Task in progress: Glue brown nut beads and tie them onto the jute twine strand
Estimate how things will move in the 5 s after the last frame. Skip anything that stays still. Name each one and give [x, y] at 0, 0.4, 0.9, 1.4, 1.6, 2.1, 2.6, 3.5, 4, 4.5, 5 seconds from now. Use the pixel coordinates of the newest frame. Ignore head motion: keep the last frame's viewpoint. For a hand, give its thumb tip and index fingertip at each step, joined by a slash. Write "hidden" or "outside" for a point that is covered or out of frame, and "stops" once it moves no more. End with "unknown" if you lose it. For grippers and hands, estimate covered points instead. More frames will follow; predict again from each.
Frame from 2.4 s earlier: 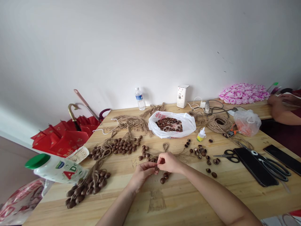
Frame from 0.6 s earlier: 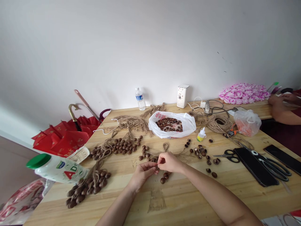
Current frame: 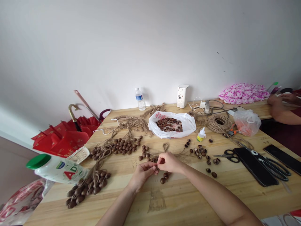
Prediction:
right hand: [160, 166]/[158, 166] [160, 166]/[158, 166] [160, 167]/[158, 166] [159, 168]/[158, 165] [159, 168]/[157, 164] [159, 168]/[158, 164] [158, 168]/[158, 165] [160, 167]/[159, 166] [159, 165]/[159, 166] [184, 140]/[182, 141] [214, 175]/[211, 170]

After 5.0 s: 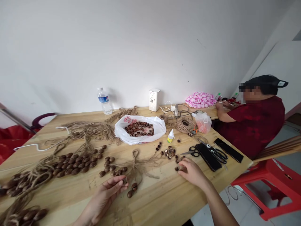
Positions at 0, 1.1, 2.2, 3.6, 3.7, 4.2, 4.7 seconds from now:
brown nut shell half: hidden [177, 161] [169, 157] [131, 175] [132, 175] [132, 176] [129, 178]
right hand: [181, 171]/[178, 167] [179, 159]/[174, 158] [171, 161]/[168, 156] [132, 178]/[130, 175] [132, 179]/[130, 174] [134, 178]/[131, 177] [129, 182]/[129, 179]

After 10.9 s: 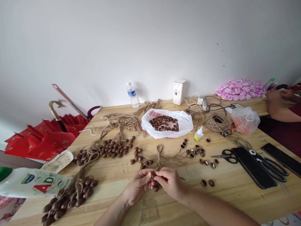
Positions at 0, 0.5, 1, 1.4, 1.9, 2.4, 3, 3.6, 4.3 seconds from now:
brown nut shell half: [153, 175] [153, 175] [153, 175] [152, 174] [147, 173] [146, 173] [146, 173] stops
brown nut shell half: [154, 175] [154, 175] [154, 175] [153, 174] [148, 173] [147, 173] [147, 174] stops
left hand: [151, 174]/[155, 172] [152, 175]/[155, 173] [152, 175]/[154, 173] [152, 174]/[155, 172] [147, 167]/[151, 167] [147, 167]/[146, 169] [147, 171]/[141, 175] [147, 171]/[140, 177] [145, 176]/[139, 177]
right hand: [155, 176]/[154, 182] [154, 177]/[155, 185] [155, 177]/[155, 187] [154, 175]/[154, 185] [163, 167]/[160, 171] [163, 168]/[160, 172] [161, 169]/[160, 173] stops

